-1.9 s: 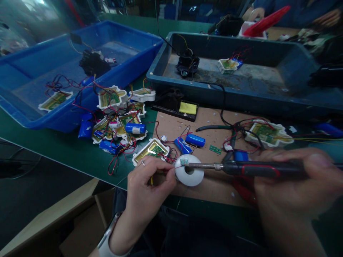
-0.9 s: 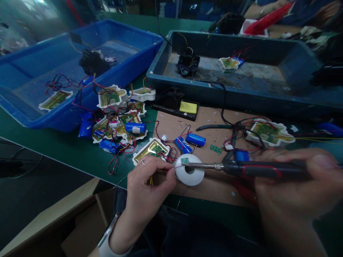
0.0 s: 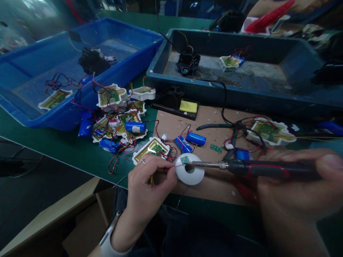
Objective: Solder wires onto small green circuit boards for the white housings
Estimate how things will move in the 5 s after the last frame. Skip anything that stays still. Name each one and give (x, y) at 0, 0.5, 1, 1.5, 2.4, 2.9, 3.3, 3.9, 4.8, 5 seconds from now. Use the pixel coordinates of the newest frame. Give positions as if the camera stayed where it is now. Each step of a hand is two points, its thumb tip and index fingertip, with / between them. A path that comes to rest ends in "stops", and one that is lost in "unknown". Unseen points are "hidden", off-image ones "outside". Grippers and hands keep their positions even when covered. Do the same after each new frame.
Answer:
black and red soldering iron: (262, 169) (260, 170) (259, 170) (267, 169) (234, 149) (203, 145) (198, 143) (201, 143) (196, 141) (196, 141)
small green circuit board: (185, 160) (185, 160) (185, 160) (185, 160) (185, 160) (189, 168) (188, 164) (189, 167) (182, 161) (181, 163)
left hand: (171, 166)/(175, 169) (171, 166)/(175, 169) (172, 166)/(176, 169) (172, 166)/(176, 169) (156, 166)/(160, 160) (154, 163)/(156, 159) (151, 172)/(151, 169) (169, 166)/(175, 166) (174, 167)/(178, 168) (177, 167)/(180, 171)
right hand: (325, 160)/(290, 163) (329, 161)/(289, 165) (322, 158)/(282, 163) (337, 164)/(296, 166) (225, 184)/(239, 158) (194, 170)/(196, 161) (192, 167)/(189, 159) (190, 173)/(192, 159) (191, 169)/(188, 157) (192, 169)/(188, 157)

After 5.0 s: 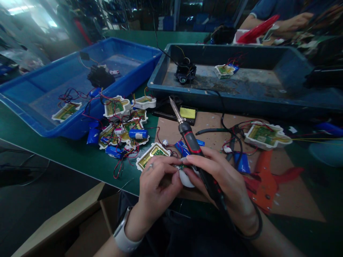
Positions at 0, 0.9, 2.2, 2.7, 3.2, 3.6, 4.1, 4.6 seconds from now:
black and red soldering iron: (193, 146) (274, 163) (247, 162) (248, 161) (271, 147) (210, 152) (196, 154) (203, 151)
left hand: (177, 170)/(180, 174) (176, 172)/(180, 176) (177, 171)/(180, 176) (175, 172)/(179, 177) (174, 172)/(179, 177) (174, 171)/(179, 178) (162, 176)/(160, 164) (148, 167)/(152, 168)
right hand: (191, 172)/(186, 160) outside/(286, 152) (286, 141)/(267, 153) (291, 142)/(259, 154) (340, 136)/(287, 145) (206, 179)/(215, 151) (194, 183)/(192, 167) (197, 180)/(197, 166)

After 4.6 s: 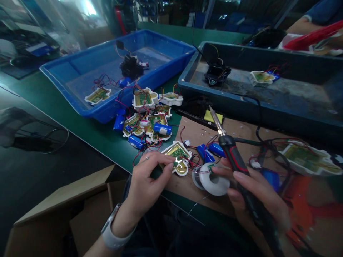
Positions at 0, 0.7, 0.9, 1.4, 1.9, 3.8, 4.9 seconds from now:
black and red soldering iron: (237, 160) (234, 161) (234, 160) (235, 162) (238, 161) (251, 169) hidden
left hand: (171, 163)/(176, 165) (174, 186)/(177, 187) (174, 173)/(176, 166) (201, 171)/(203, 169) (201, 168)/(204, 171) (203, 169)/(209, 176) (200, 172)/(205, 177)
right hand: (221, 188)/(230, 174) (223, 188)/(225, 174) (220, 187)/(225, 176) (222, 187)/(228, 173) (227, 187)/(232, 170) (234, 201)/(244, 183) unknown

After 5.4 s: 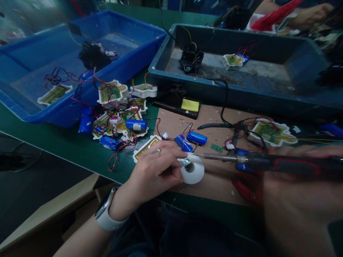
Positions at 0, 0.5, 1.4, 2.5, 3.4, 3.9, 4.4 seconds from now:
black and red soldering iron: hidden (290, 162) (203, 154) hidden (254, 163) (254, 163) hidden

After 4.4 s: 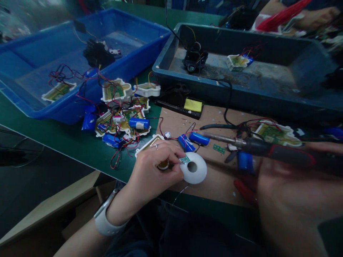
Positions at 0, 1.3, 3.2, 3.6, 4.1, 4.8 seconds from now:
black and red soldering iron: hidden (209, 153) (261, 147) (210, 150) (209, 148) (210, 152)
small green circuit board: (184, 160) (193, 158) (187, 161) (186, 160) (186, 161) (185, 164)
left hand: (178, 163)/(180, 168) (164, 158)/(167, 151) (177, 162)/(181, 169) (177, 152)/(181, 154) (182, 165)/(184, 170) (179, 167)/(184, 174)

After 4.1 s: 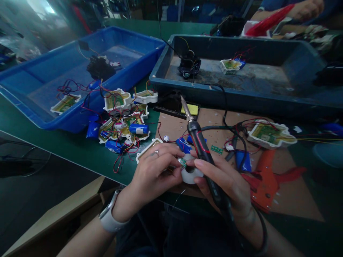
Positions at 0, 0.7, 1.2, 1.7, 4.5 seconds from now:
black and red soldering iron: (203, 149) (203, 152) (201, 147) (204, 147) (281, 150)
right hand: (196, 177)/(191, 163) (197, 183)/(195, 168) (191, 172)/(192, 154) (195, 171)/(194, 157) outside/(317, 147)

